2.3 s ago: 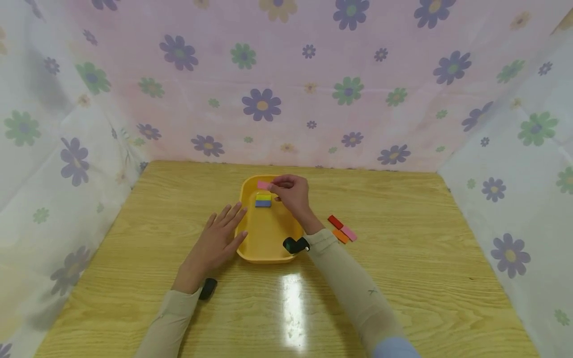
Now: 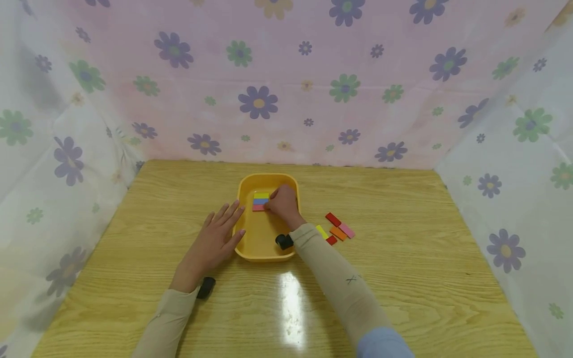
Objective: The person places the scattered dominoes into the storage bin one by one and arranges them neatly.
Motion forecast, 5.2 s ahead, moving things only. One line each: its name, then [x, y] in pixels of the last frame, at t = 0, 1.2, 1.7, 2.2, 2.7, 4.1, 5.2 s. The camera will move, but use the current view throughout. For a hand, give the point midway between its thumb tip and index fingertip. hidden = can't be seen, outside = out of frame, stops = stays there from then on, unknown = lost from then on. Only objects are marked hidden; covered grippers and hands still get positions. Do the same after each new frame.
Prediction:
right hand: [261, 207] [294, 184] [333, 208] [344, 230] [342, 231] [348, 228] [339, 232]

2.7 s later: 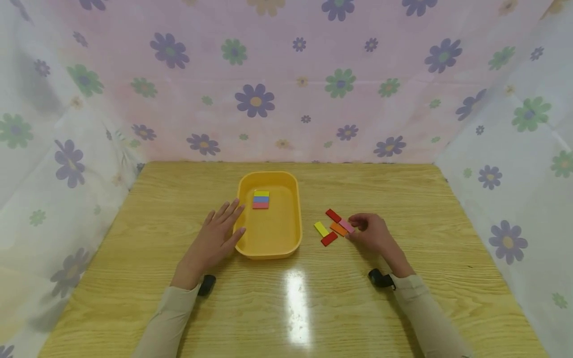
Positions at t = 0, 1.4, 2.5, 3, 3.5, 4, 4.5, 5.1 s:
pink domino: [346, 226] [353, 223] [341, 229] [334, 230] [324, 235] [313, 235] [299, 234] [268, 224]
right hand: [342, 227] [348, 224] [338, 228] [331, 230] [319, 233] [310, 234] [297, 231] [267, 221]

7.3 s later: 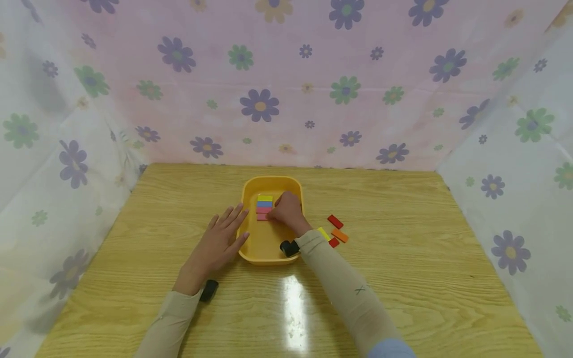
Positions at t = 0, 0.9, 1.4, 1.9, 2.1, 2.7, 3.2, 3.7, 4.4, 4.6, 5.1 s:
right hand: [267, 215] [265, 214] [265, 210] [283, 185] [300, 190] [324, 205] [328, 214] [327, 221] stops

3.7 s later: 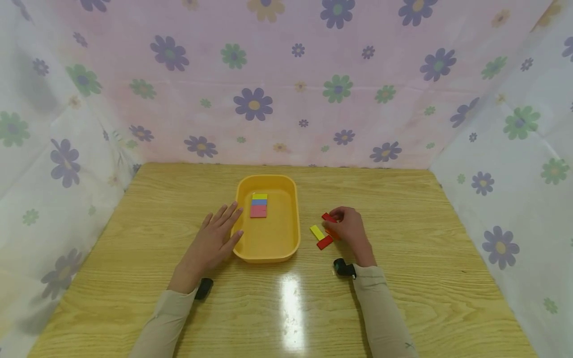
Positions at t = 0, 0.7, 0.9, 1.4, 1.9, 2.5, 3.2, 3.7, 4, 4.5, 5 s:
red domino: [329, 218] [329, 218] [329, 218] [330, 215] [328, 217] [317, 219] [294, 219] [274, 215] [263, 208] [254, 196] [250, 219]
right hand: [321, 219] [323, 220] [322, 220] [323, 217] [321, 217] [313, 218] [294, 215] [275, 212] [265, 205] [255, 194] [249, 212]

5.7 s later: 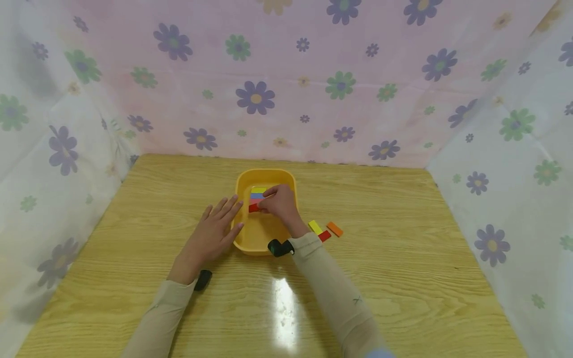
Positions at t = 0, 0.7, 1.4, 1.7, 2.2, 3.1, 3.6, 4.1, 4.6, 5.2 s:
right hand: [254, 201] [258, 212] [258, 210] [259, 207] [260, 197] [311, 198] [327, 219] [329, 232] stops

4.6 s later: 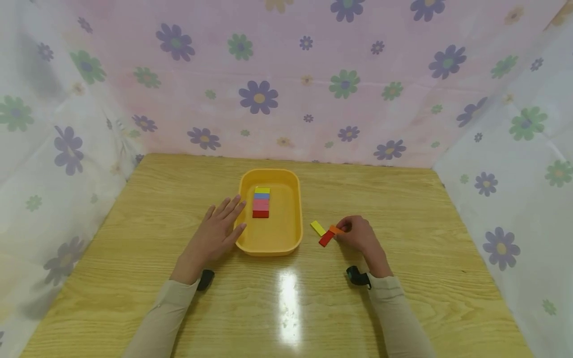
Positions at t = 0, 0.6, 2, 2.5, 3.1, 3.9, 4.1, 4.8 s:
orange domino: [337, 231] [336, 231] [327, 235] [315, 237] [281, 214] [260, 192] [258, 200] [263, 222]
right hand: [331, 233] [331, 235] [321, 237] [310, 238] [282, 213] [259, 191] [255, 196] [263, 217]

